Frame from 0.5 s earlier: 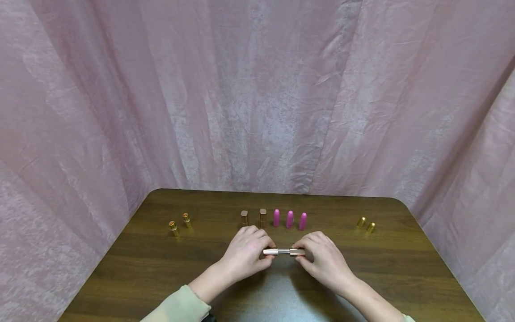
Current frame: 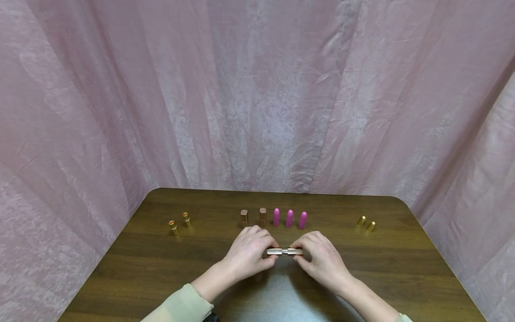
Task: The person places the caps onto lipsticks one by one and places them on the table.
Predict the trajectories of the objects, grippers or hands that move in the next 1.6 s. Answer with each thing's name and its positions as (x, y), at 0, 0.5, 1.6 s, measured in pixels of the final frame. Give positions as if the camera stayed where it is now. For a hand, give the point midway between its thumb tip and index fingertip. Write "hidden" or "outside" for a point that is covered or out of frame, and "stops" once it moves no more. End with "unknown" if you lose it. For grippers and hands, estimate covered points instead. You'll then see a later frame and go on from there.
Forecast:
rose-gold lipstick base: (276, 252) (276, 255) (230, 228)
rose-gold lipstick cap: (295, 251) (290, 253) (229, 220)
left hand: (273, 252) (275, 255) (227, 226)

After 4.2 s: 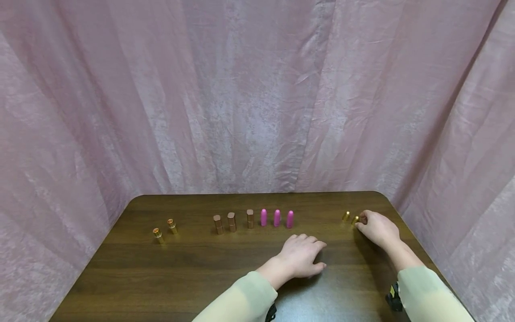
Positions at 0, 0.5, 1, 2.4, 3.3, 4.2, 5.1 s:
gold lipstick base: (159, 235) (159, 235) (159, 235) (159, 235) (158, 234) (180, 243) (241, 254)
gold lipstick cap: (356, 220) (356, 218) (360, 222) (291, 255) (284, 256) (290, 254) (290, 256)
left hand: (322, 254) (325, 254) (320, 257) (160, 247) (157, 235) (177, 247) (236, 255)
right hand: (355, 221) (352, 220) (354, 224) (289, 257) (282, 258) (287, 255) (288, 258)

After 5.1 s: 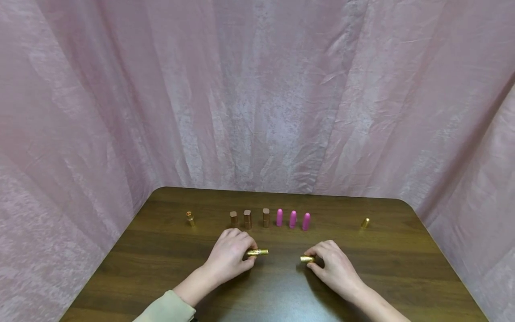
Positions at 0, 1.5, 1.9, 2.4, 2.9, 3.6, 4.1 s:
gold lipstick base: (257, 252) (279, 259) stops
gold lipstick cap: (307, 259) (297, 260) (295, 260) (293, 260) stops
left hand: (252, 253) (274, 258) (275, 258) stops
right hand: (303, 260) (293, 261) (291, 262) (289, 262) (289, 262) (288, 262) (283, 262)

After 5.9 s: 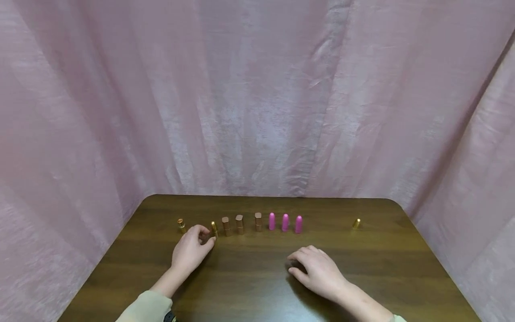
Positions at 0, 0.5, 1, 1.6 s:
left hand: (212, 235) (261, 256) (282, 262) (291, 267)
right hand: (287, 263) (333, 241) (357, 228) (351, 225)

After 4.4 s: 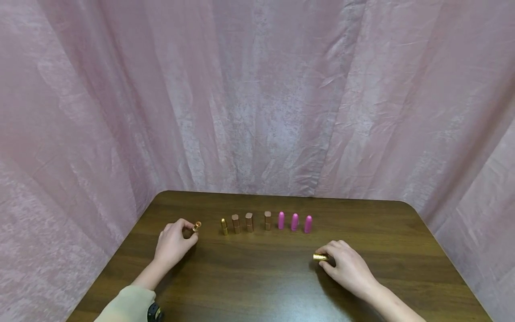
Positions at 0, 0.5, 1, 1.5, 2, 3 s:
gold lipstick base: (196, 227) (219, 239) (252, 254) (275, 261) (278, 262) (279, 262)
gold lipstick cap: (320, 257) (320, 255) (312, 258) (300, 262) (295, 262) (292, 263)
left hand: (193, 231) (214, 242) (247, 255) (269, 262) (274, 262) (278, 263)
right hand: (315, 258) (315, 257) (308, 259) (295, 264) (291, 265) (287, 265)

